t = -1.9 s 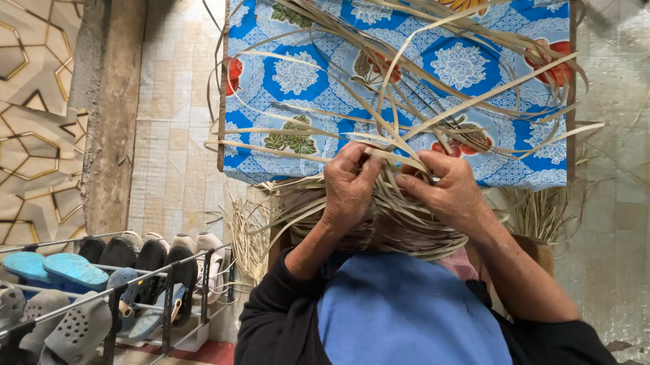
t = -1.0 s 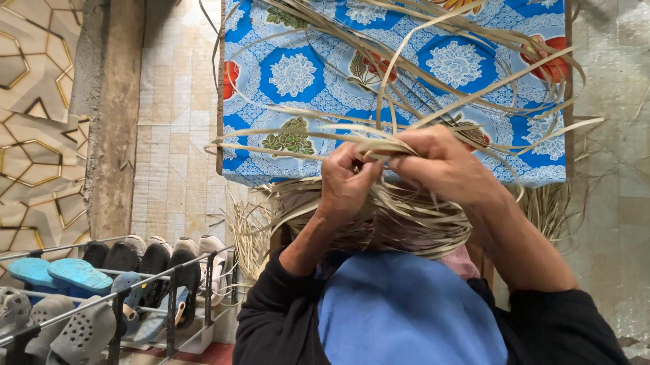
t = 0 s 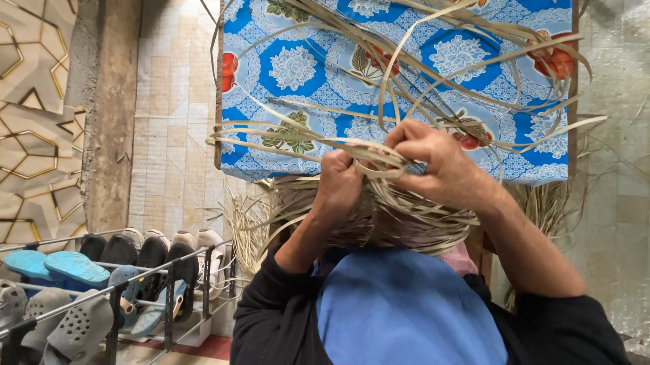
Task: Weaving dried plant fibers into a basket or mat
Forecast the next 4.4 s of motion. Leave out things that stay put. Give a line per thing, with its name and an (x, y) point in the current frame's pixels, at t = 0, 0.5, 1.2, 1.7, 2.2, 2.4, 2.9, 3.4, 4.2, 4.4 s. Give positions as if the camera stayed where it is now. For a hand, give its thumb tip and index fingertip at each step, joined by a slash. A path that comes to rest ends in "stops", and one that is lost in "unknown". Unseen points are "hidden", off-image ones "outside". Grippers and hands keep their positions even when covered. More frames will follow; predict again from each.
left hand: (377, 154)/(384, 167) (392, 162)/(391, 161) (390, 167)/(384, 165) (383, 155)/(382, 161) (383, 151)/(374, 165) (394, 165)/(383, 172) (380, 155)/(378, 150) (316, 85)/(319, 84) (359, 172)/(355, 170) (374, 169)/(353, 150)
right hand: (381, 177)/(390, 175) (402, 151)/(399, 145) (385, 143)/(373, 152) (405, 240)/(383, 228) (494, 204)/(478, 179) (393, 187)/(406, 175) (388, 172)/(390, 160) (398, 169)/(399, 165) (377, 157)/(381, 153) (364, 160)/(369, 155)

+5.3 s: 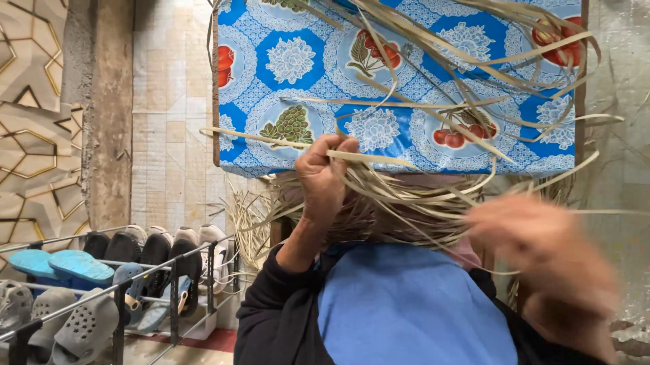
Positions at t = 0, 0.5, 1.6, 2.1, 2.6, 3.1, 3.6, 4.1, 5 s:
partly woven palm-leaf mat: (370, 199) (368, 198) (379, 188) (381, 190) (382, 192) (385, 192) (387, 191) (384, 188) (386, 192)
left hand: (354, 142)/(356, 144) (376, 155)/(376, 158) (290, 134)/(262, 134) (392, 137)/(386, 140) (381, 113)/(381, 111) (398, 147)/(392, 138) (395, 153)/(396, 149) (254, 70)/(183, 60) (390, 142)/(380, 135)
right hand: (485, 236)/(474, 234) (375, 172)/(375, 151) (396, 154)/(399, 148) (392, 160)/(395, 152) (391, 160)/(394, 153) (394, 156)/(397, 150) (398, 159)/(400, 156) (405, 140)/(408, 146) (382, 138)/(385, 137)

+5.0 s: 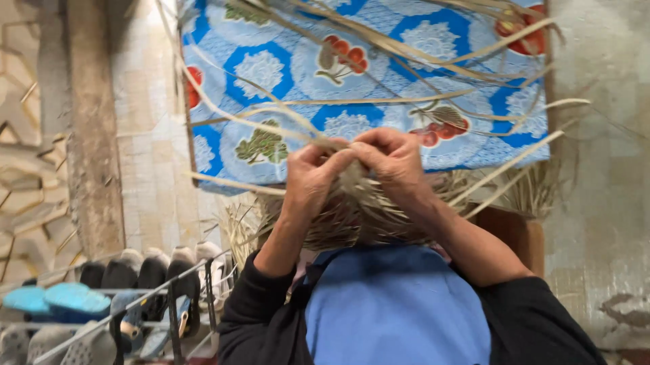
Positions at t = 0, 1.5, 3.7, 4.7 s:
left hand: (357, 149)/(348, 143) (344, 123)/(339, 123) (315, 343)/(325, 314) (306, 182)/(308, 176)
right hand: (350, 145)/(353, 143) (340, 172)/(339, 161) (550, 298)/outside (510, 34)/(511, 31)

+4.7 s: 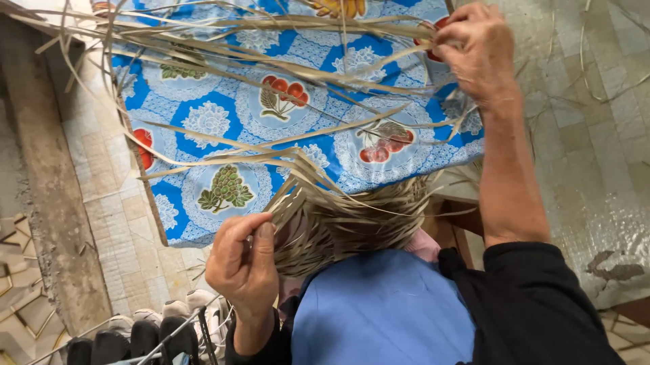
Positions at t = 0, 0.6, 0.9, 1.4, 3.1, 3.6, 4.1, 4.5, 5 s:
long dried palm-leaf strip: (350, 28) (244, 165) (230, 167) (142, 211) (318, 146) (323, 147) (337, 194) (319, 197) (291, 178)
left hand: (266, 223)/(267, 216) (316, 198)/(323, 184) (309, 187)/(315, 191) (173, 240)/(181, 242) (121, 111)/(120, 111) (94, 115)/(88, 117) (213, 140)/(129, 131) (316, 208)/(317, 199) (220, 164)/(224, 168)
right hand: (432, 43)/(432, 40) (333, 195)/(321, 187) (333, 176)/(331, 171) (441, 74)/(434, 77) unknown

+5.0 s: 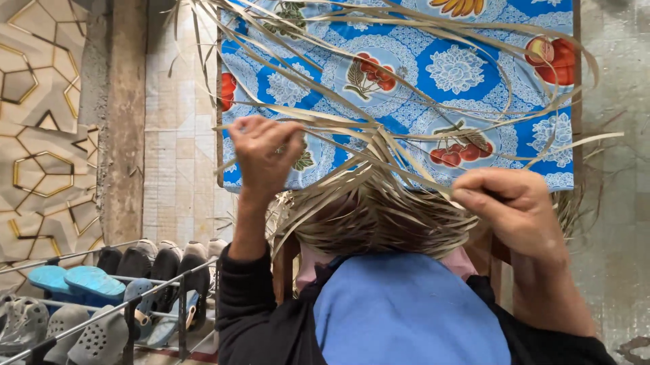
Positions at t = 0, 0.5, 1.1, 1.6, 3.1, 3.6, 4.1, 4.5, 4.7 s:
long dried palm-leaf strip: (366, 157) (407, 181) (372, 179) (338, 168) (434, 99) (477, 137) (433, 227) (482, 84) (522, 109)
left hand: (299, 126)/(302, 130) (406, 201)/(420, 194) (358, 170)/(359, 167) (272, 131)/(276, 129) (324, 184)/(323, 189) (363, 177)/(365, 185) (359, 81)/(362, 93) (349, 26)/(347, 51) (356, 23)/(357, 46)
right hand: (457, 191)/(451, 198) (411, 187)/(407, 196) (390, 186)/(385, 194) (418, 206)/(414, 207) unknown

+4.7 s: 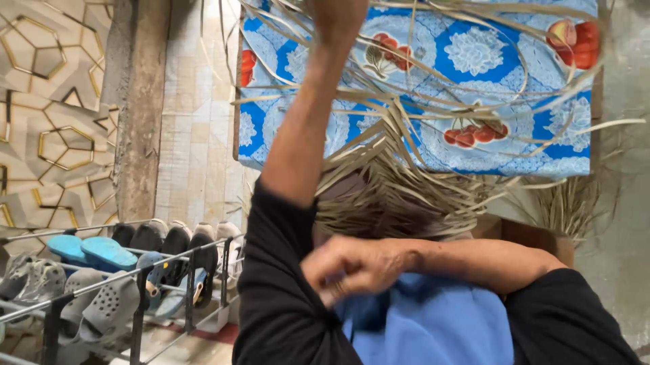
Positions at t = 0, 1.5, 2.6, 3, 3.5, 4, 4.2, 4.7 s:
long dried palm-leaf strip: (538, 71) (440, 65) (473, 74) (458, 66) (441, 60) (444, 60) stops
left hand: outside/(379, 8) (375, 136)/(373, 144) (379, 139)/(375, 145) (375, 136)/(373, 146) (373, 135)/(377, 137) (372, 134)/(375, 138) (372, 133)/(376, 139) (377, 131)/(379, 133)
right hand: (320, 309)/(318, 311) (384, 126)/(385, 123) (390, 127)/(389, 131) (389, 141)/(381, 137) (372, 148)/(373, 142) (398, 144)/(408, 137) (398, 149)/(399, 145) (402, 154)/(402, 153)

